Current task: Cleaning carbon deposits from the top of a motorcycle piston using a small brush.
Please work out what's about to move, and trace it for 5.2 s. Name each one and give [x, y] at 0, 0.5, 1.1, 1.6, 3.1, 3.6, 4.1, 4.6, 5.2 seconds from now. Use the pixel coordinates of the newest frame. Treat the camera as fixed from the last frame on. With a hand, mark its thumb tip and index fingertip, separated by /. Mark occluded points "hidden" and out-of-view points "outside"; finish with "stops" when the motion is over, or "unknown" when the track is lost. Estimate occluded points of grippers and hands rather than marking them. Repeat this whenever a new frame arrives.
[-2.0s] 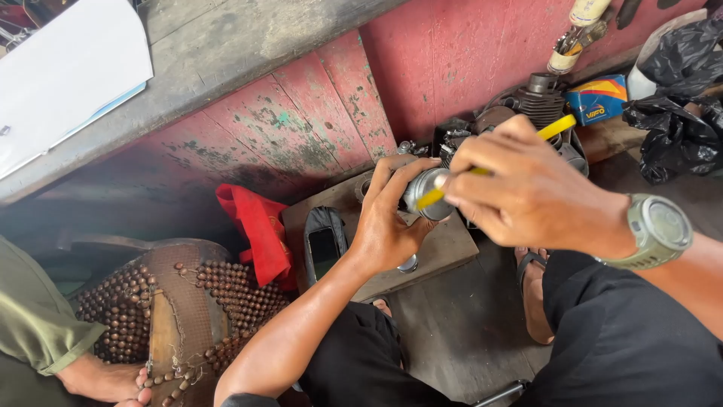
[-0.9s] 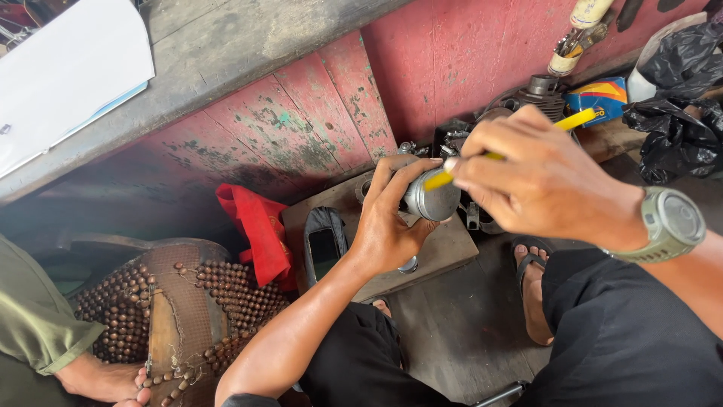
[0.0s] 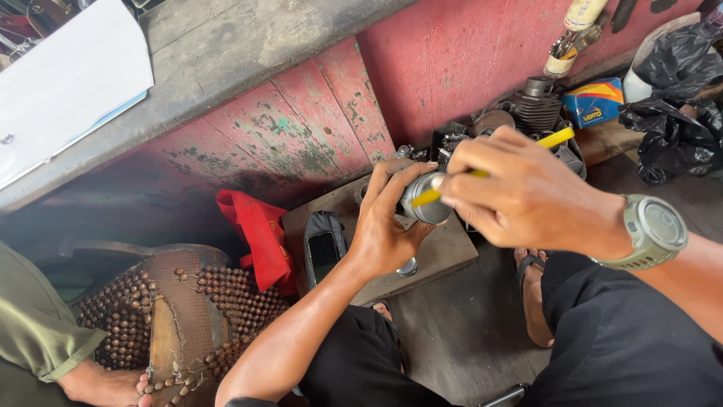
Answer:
small yellow-handled brush: [427, 198] [428, 187] [428, 187] [428, 197] [419, 217] [420, 215] [418, 220] [420, 212] [441, 160]
left hand: [443, 215]/[431, 166] [441, 214]/[430, 166] [437, 214]/[429, 166] [441, 215]/[430, 167] [439, 213]/[428, 167] [435, 213]/[428, 166] [437, 212]/[430, 167] [423, 215]/[429, 166] [428, 212]/[421, 164]
right hand: [444, 193]/[451, 199] [446, 185]/[443, 181] [446, 183]/[457, 187] [444, 193]/[459, 196] [436, 214]/[440, 213] [436, 212]/[441, 212] [435, 217]/[438, 215] [437, 209]/[439, 207] [462, 154]/[477, 164]

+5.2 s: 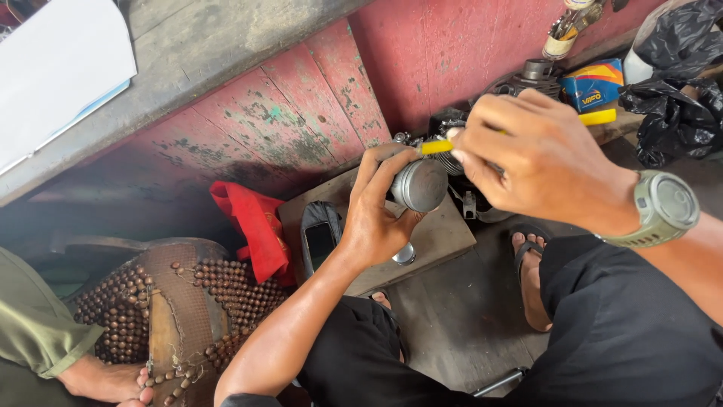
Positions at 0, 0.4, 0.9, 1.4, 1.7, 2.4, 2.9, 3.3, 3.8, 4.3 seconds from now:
silver metal piston: [419, 185] [409, 180] [406, 176] [415, 183] stops
small yellow-handled brush: [437, 147] [446, 133] [445, 142] [442, 158] [437, 164] [429, 177] [434, 166] [431, 174] [431, 176] [427, 186]
left hand: [425, 201]/[416, 152] [436, 202]/[411, 145] [431, 198]/[397, 145] [425, 195]/[412, 155] stops
right hand: [459, 141]/[474, 151] [469, 132]/[465, 127] [469, 146]/[476, 133] [462, 155]/[480, 159] [458, 160]/[475, 165] [446, 174]/[465, 178] [456, 164]/[470, 168] [452, 172]/[463, 174] [452, 175]/[463, 176] [446, 180]/[465, 185]

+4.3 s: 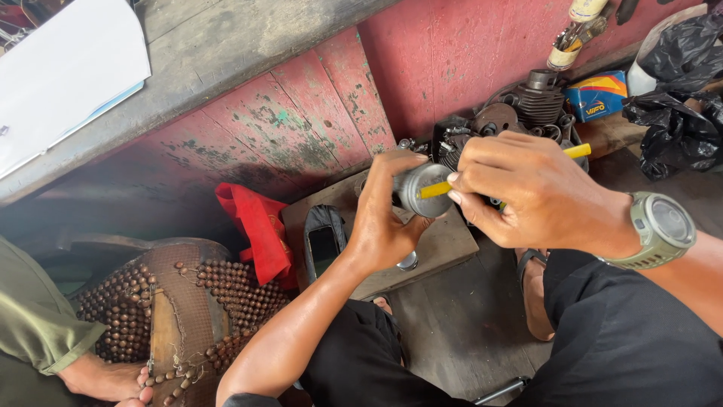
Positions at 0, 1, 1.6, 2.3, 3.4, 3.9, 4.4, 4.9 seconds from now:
silver metal piston: [426, 190] [430, 195] [417, 186] [430, 196] [416, 181] stops
small yellow-handled brush: [435, 190] [432, 192] [441, 181] [434, 191] [450, 146] [446, 170] [446, 170] [442, 147]
left hand: [442, 205]/[422, 163] [432, 211]/[426, 168] [430, 202]/[408, 159] [428, 213]/[425, 168] [434, 212]/[419, 154] [432, 212]/[421, 151] [425, 206]/[419, 152] [412, 190]/[420, 157]
right hand: [454, 185]/[473, 190] [451, 187]/[479, 197] [462, 180]/[485, 186] [454, 188]/[477, 197] [470, 140]/[471, 139] [462, 161]/[465, 168] [462, 163]/[470, 167] [465, 147]/[464, 146]

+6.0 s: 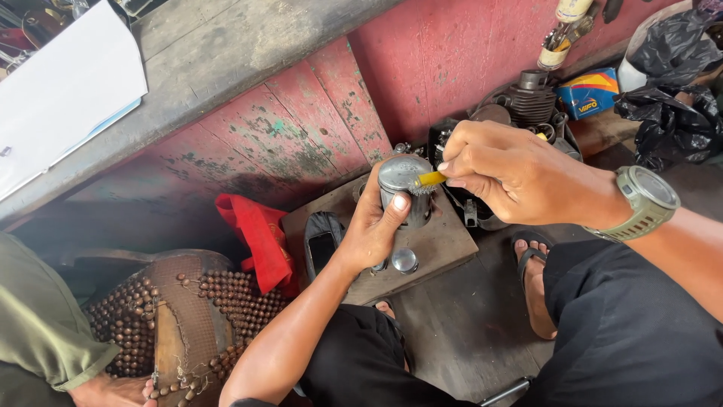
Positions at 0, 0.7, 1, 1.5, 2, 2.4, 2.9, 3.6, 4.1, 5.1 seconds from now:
silver metal piston: [406, 188] [404, 189] [406, 191] [406, 193] [412, 200] [408, 197] [409, 202] stops
small yellow-handled brush: [432, 179] [435, 180] [434, 184] [442, 174] [440, 188] [436, 195] [438, 199] [439, 189] [441, 216] [441, 205]
left hand: [404, 198]/[415, 163] [399, 197]/[414, 165] [400, 199]/[416, 165] [400, 203]/[419, 169] [417, 244]/[424, 173] [441, 224]/[424, 181] [440, 228]/[422, 181] [437, 229]/[417, 179] [436, 230]/[417, 179] [436, 223]/[414, 176]
right hand: [453, 176]/[450, 175] [456, 183]/[455, 176] [456, 187]/[458, 182] [460, 177]/[468, 174] [461, 188]/[461, 181] [459, 195]/[461, 188] [458, 197]/[464, 196] [459, 191]/[466, 187] [457, 211]/[474, 215] [460, 198]/[477, 203]

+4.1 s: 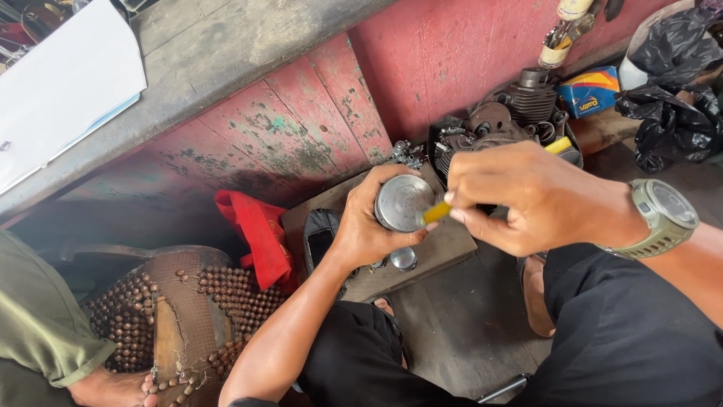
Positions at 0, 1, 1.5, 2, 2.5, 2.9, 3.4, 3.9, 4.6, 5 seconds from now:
small yellow-handled brush: [437, 211] [438, 201] [430, 224] [435, 206] [426, 232] [424, 239] [434, 207] [421, 242] stops
right hand: [453, 207]/[470, 211] [457, 194]/[473, 199] [446, 216]/[461, 222] [451, 195]/[473, 204] [442, 223]/[463, 229] [441, 226]/[460, 235] [453, 195]/[474, 206] [443, 232]/[452, 235] [437, 229]/[456, 237] [441, 222]/[459, 230]

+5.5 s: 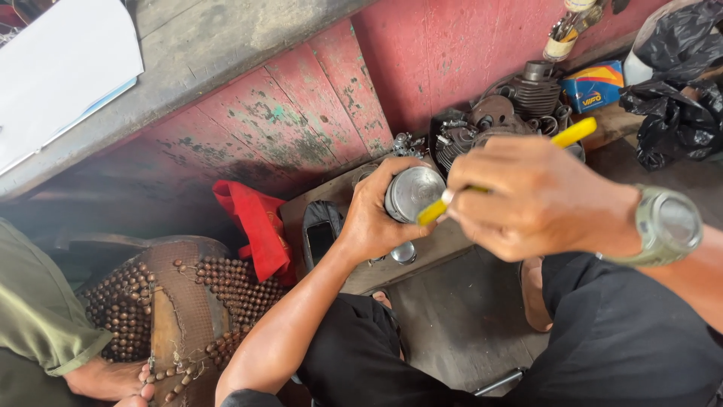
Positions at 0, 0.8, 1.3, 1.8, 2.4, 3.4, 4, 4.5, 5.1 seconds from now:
small yellow-handled brush: [433, 211] [424, 235] [427, 233] [424, 235] [435, 213] [434, 214] [437, 204] [443, 221] [448, 199]
right hand: [448, 205]/[476, 213] [444, 224]/[461, 230] [446, 220]/[464, 226] [443, 227]/[462, 231] [451, 205]/[473, 213] [452, 205]/[474, 215] [456, 191]/[478, 202] [458, 213]/[478, 219] [462, 190]/[483, 198]

